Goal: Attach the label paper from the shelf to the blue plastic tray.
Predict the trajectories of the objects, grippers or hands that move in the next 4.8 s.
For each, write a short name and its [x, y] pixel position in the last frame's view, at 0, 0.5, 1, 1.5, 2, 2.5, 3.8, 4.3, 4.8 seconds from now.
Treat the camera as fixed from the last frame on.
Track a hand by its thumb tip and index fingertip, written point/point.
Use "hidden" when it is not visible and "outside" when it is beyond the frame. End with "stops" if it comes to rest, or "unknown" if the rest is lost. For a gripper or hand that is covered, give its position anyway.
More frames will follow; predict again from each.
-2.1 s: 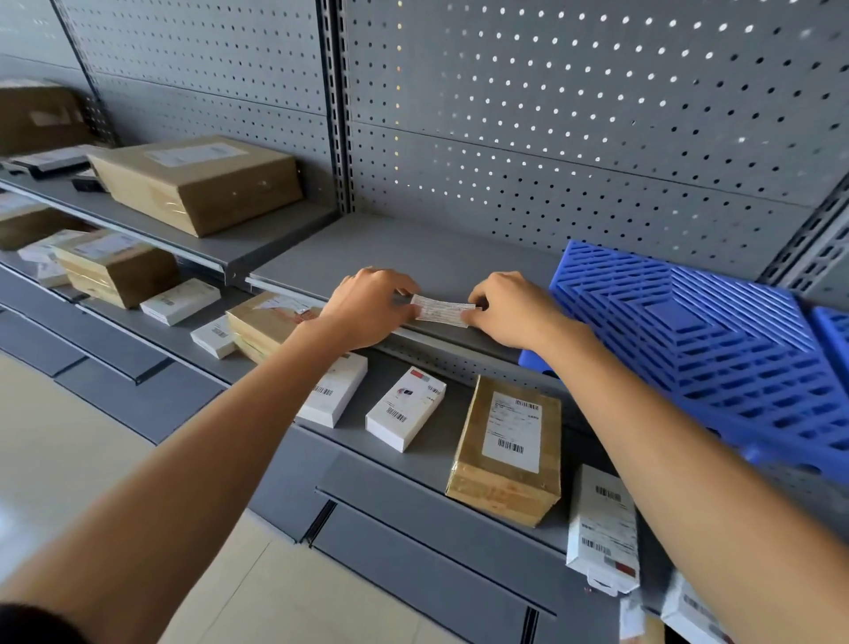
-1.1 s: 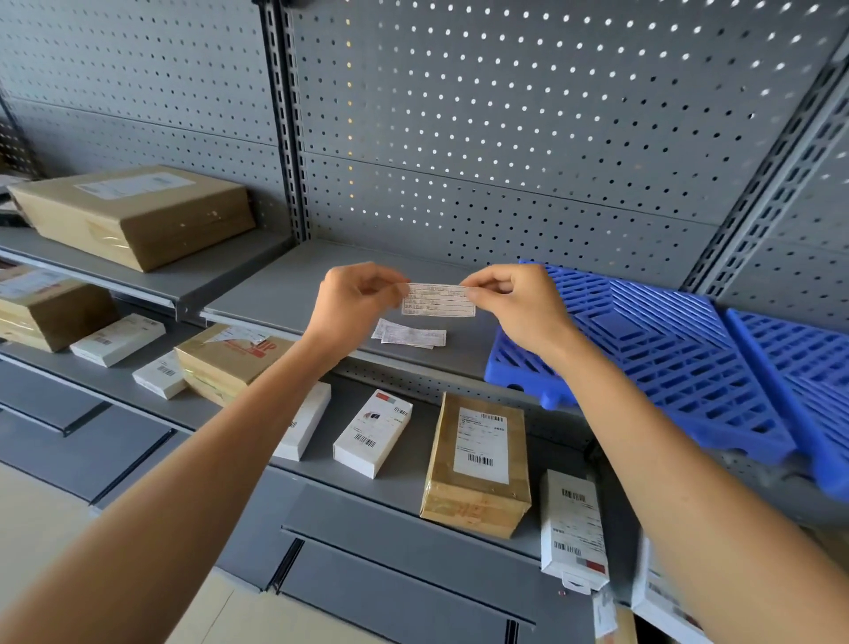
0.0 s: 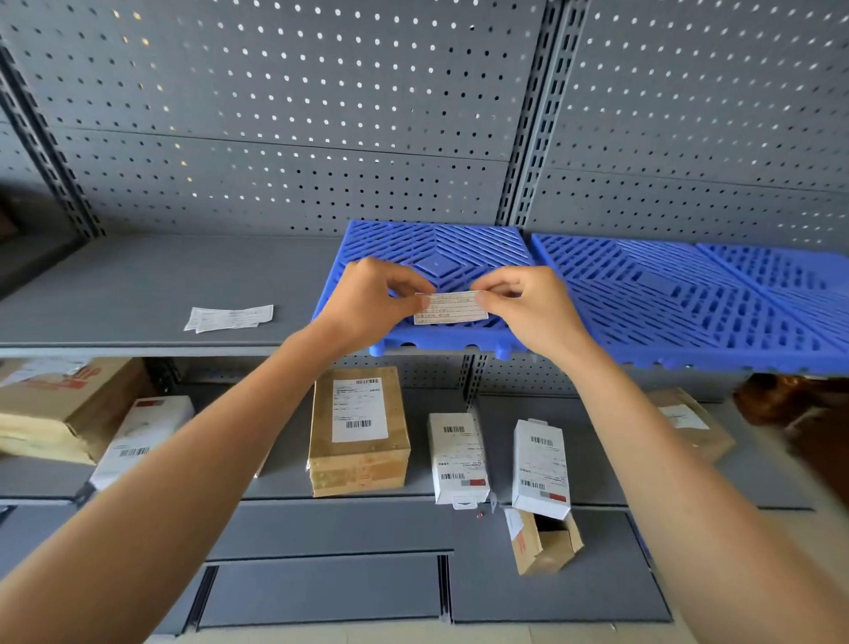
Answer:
white paper label: [232, 317] [232, 317] [232, 317] [232, 317] [232, 317] [220, 319] [345, 282] [658, 349] outside
left hand: [422, 300]/[427, 292] [416, 307]/[423, 298] [401, 293]/[411, 290] [327, 283]/[336, 283] [203, 303]/[208, 296] [196, 316]/[198, 301] [315, 271]/[313, 269] [614, 332]/[618, 323] outside
right hand: [481, 294]/[473, 288] [478, 305]/[469, 301] [475, 290]/[464, 293] [372, 283]/[369, 288] [249, 299]/[259, 293] [231, 309]/[245, 302] [392, 280]/[383, 269] [709, 350]/[696, 337] outside

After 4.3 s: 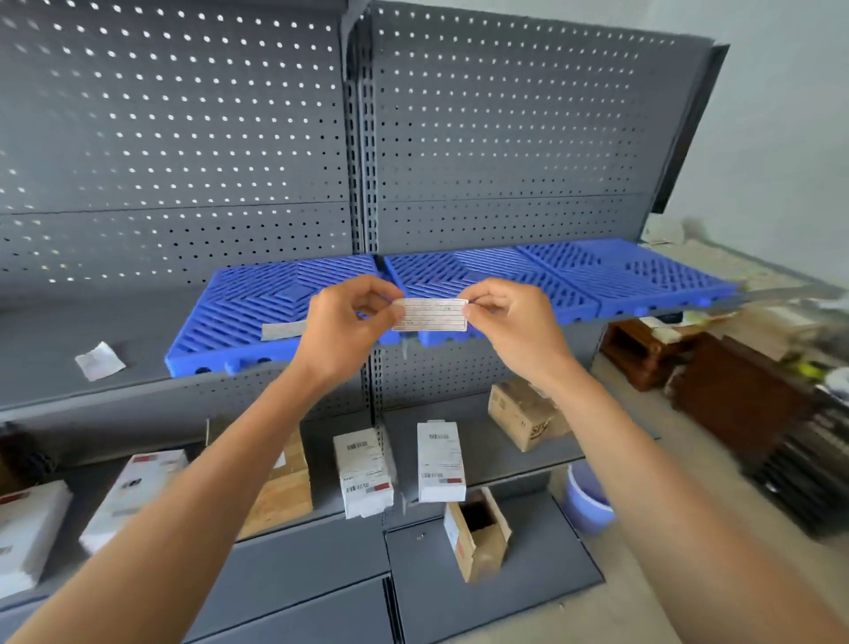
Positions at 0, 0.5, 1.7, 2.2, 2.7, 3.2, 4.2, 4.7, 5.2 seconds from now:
white paper label: [430, 315] [602, 326] [513, 300] [510, 308] stops
left hand: [399, 309]/[400, 302] [573, 318]/[575, 311] [489, 295]/[493, 291] [488, 306]/[491, 295] [490, 301]/[489, 298] [492, 321]/[481, 307] outside outside outside/[21, 377]
right hand: [468, 309]/[459, 302] [635, 320]/[627, 313] [535, 290]/[530, 288] [532, 298]/[528, 293] [540, 292]/[531, 296] [520, 313]/[511, 316] [36, 572]/[3, 534] [75, 457]/[63, 434] [103, 370]/[98, 358]

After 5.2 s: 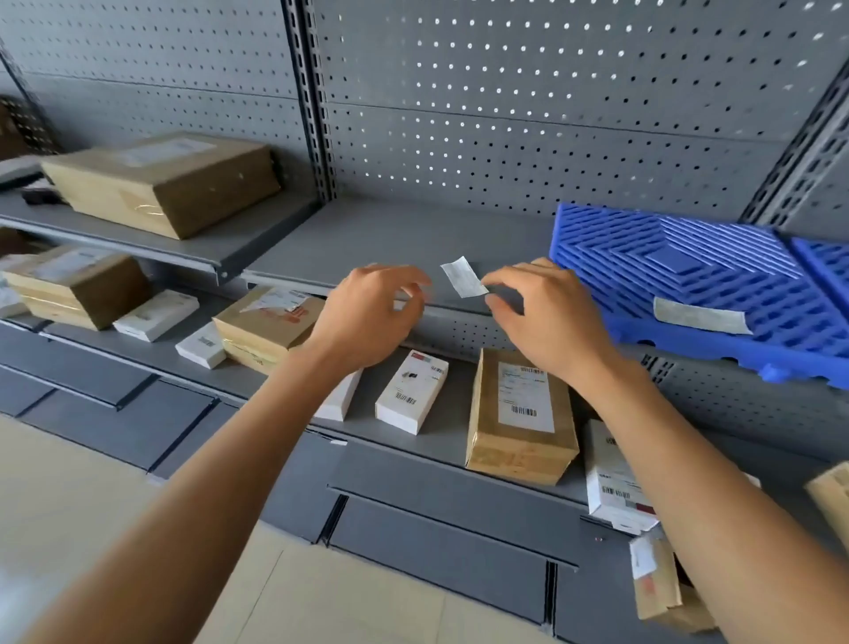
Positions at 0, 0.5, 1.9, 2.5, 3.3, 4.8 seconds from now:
white paper label: [463, 277] [466, 279] [676, 265] outside hidden outside
left hand: [416, 290]/[428, 279] [451, 251]/[462, 243] [634, 234]/[643, 232] outside unknown
right hand: [494, 297]/[488, 282] [478, 275]/[493, 273] [741, 275]/[736, 259] unknown

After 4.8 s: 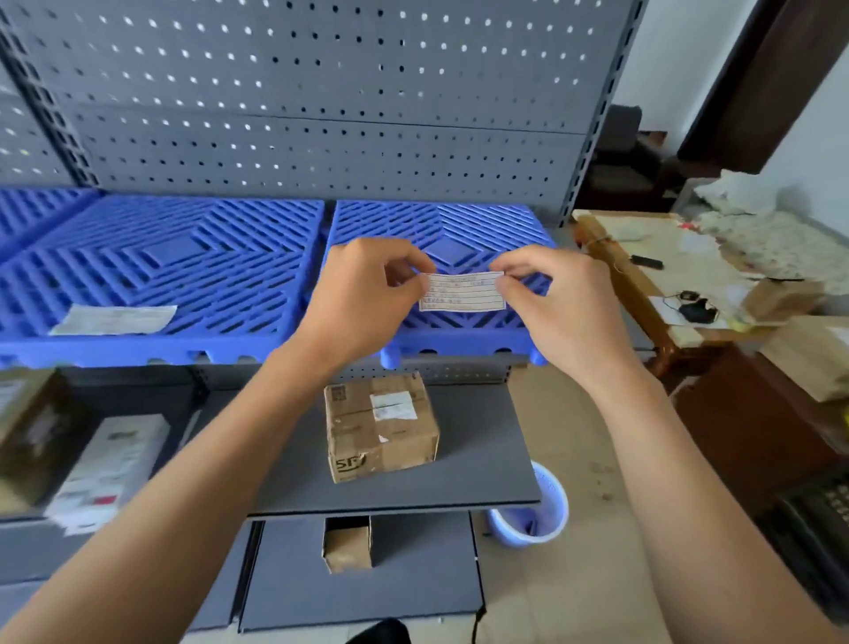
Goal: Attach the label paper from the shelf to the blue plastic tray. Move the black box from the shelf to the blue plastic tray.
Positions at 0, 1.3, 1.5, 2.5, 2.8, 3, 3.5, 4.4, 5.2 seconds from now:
white paper label: [462, 292] [462, 312] [461, 313] [454, 313] [454, 313] [454, 313] hidden hidden hidden
left hand: [422, 277]/[428, 273] [423, 301]/[426, 288] [422, 295]/[426, 291] [253, 397]/[266, 370] outside outside outside outside unknown
right hand: [505, 275]/[490, 265] [502, 300]/[491, 300] [509, 292]/[497, 293] [378, 385]/[373, 366] [60, 541]/[89, 487] outside outside outside unknown

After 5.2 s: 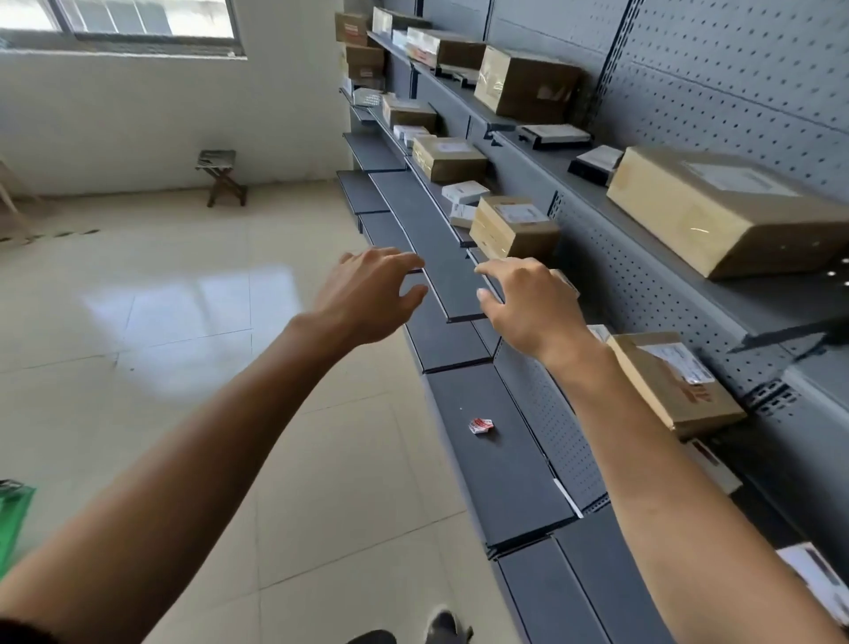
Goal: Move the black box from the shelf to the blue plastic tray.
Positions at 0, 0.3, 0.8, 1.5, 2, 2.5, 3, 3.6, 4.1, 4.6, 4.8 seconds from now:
flat black box with white label: [553, 135] [553, 135] [553, 135] [553, 135] [555, 127] [550, 107] [587, 77] [713, 176] outside outside hidden
flat black box with white label: [597, 163] [597, 163] [597, 163] [597, 163] [593, 145] [598, 112] [637, 89] [800, 246] outside hidden hidden
left hand: [428, 284]/[423, 261] [422, 235]/[419, 220] [476, 167]/[474, 158] [545, 136]/[549, 125] [548, 143]/[557, 131] [541, 124]/[554, 110] [570, 107]/[590, 86] [669, 220]/[710, 198] [824, 439]/outside outside outside
right hand: [482, 287]/[479, 265] [474, 237]/[466, 223] [517, 174]/[509, 172] [569, 158]/[579, 146] [576, 162]/[590, 159] [582, 135]/[592, 130] [615, 121]/[630, 111] [732, 285]/[770, 268] outside unknown

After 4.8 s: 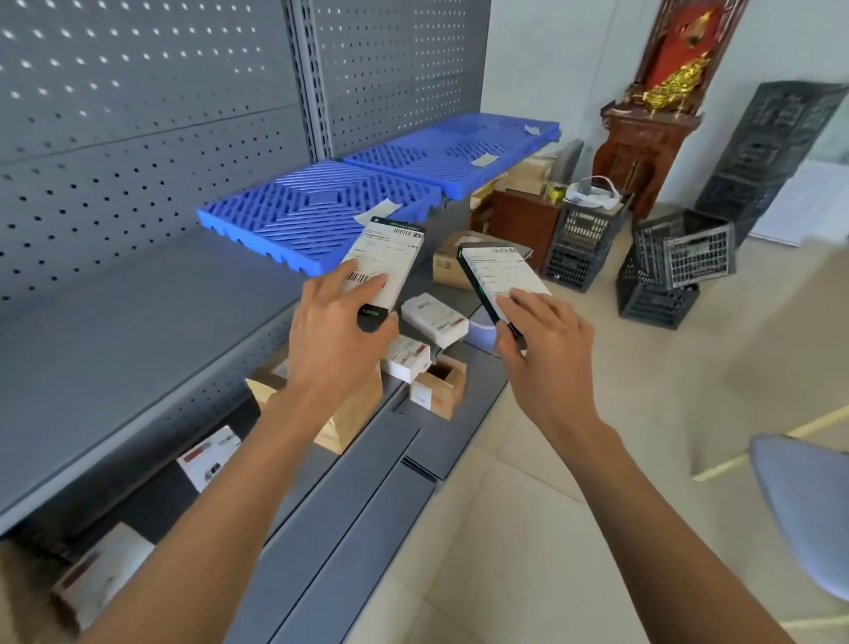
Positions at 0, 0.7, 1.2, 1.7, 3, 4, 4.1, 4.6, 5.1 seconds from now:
flat black box with white label: [379, 266] [406, 189] [340, 177] [312, 177] [366, 181] hidden hidden hidden hidden
flat black box with white label: [503, 281] [485, 185] [413, 162] [368, 161] [424, 166] hidden hidden hidden hidden
left hand: [390, 313]/[380, 275] [408, 227]/[388, 202] [343, 207]/[321, 186] [318, 208]/[291, 191] [357, 357]/[322, 355] unknown
right hand: [507, 328]/[502, 303] [494, 216]/[483, 203] [424, 192]/[410, 181] [372, 185]/[362, 181] [371, 328]/[346, 329] unknown

